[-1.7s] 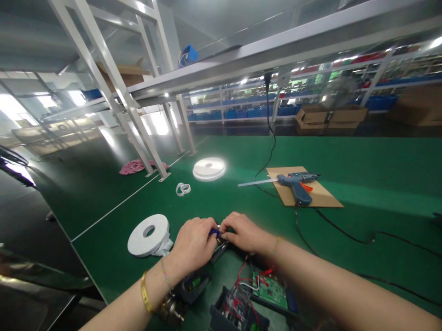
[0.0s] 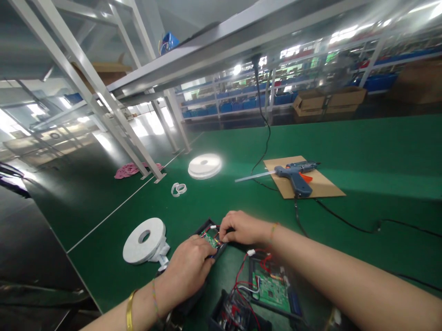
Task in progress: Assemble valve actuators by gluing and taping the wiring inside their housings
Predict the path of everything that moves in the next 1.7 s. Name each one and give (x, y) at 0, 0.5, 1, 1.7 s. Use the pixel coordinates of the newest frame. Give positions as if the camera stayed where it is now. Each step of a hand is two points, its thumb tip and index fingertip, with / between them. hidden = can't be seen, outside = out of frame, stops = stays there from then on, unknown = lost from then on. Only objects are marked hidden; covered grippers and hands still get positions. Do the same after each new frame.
left hand: (210, 261)/(218, 259) (209, 264)/(220, 256) (212, 263)/(221, 265) (213, 275)/(219, 265)

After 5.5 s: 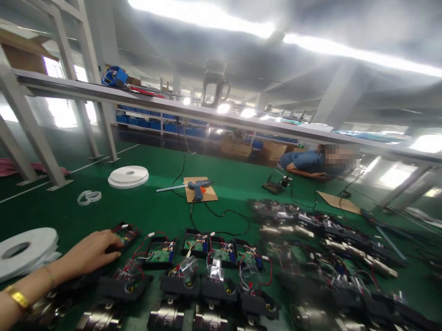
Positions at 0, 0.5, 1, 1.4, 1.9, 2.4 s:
black housing cover with green circuit board: (126, 235) (125, 233) (124, 239) (120, 238) (118, 235) (117, 236)
left hand: (116, 252)/(120, 250) (121, 253)/(123, 250) (131, 226)/(127, 225) (121, 224)/(125, 225) (97, 238)/(112, 237) (78, 277)/(85, 240)

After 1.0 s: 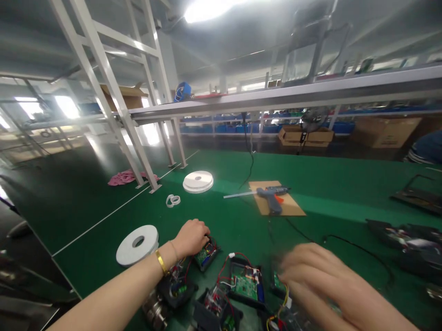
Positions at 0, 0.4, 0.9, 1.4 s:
left hand: (210, 240)/(206, 237) (201, 236)/(205, 236) (186, 249)/(197, 250) (177, 288)/(178, 250)
right hand: (288, 289)/(283, 288) (214, 251)/(210, 249) (212, 256)/(211, 256) (220, 252)/(216, 249)

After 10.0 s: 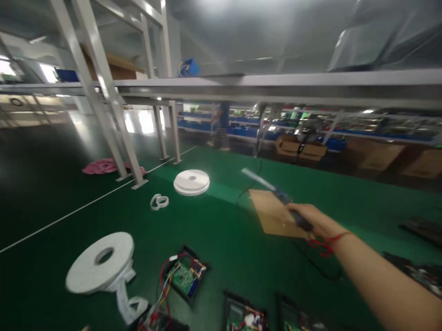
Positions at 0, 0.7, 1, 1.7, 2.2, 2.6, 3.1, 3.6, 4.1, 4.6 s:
blue hot glue gun: hidden (273, 232) (232, 244) (219, 250) (216, 249) (217, 248) (218, 249) stops

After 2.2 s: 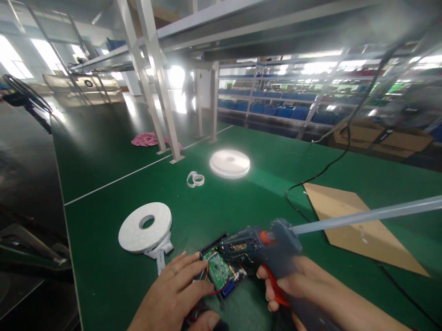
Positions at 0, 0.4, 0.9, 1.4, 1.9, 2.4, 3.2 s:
blue hot glue gun: (275, 253) (276, 252) (278, 254) (279, 256) (279, 255) (281, 258) (390, 286)
left hand: (208, 314)/(212, 287) (208, 313)/(213, 287) (207, 313)/(214, 287) (207, 312)/(213, 287) (207, 312)/(214, 287) (207, 313)/(214, 288) (222, 328)/(224, 288)
right hand: (274, 277)/(259, 276) (274, 274)/(261, 276) (275, 276)/(262, 278) (277, 282)/(266, 284) (277, 280)/(266, 282) (281, 286)/(268, 286) (409, 316)/(335, 297)

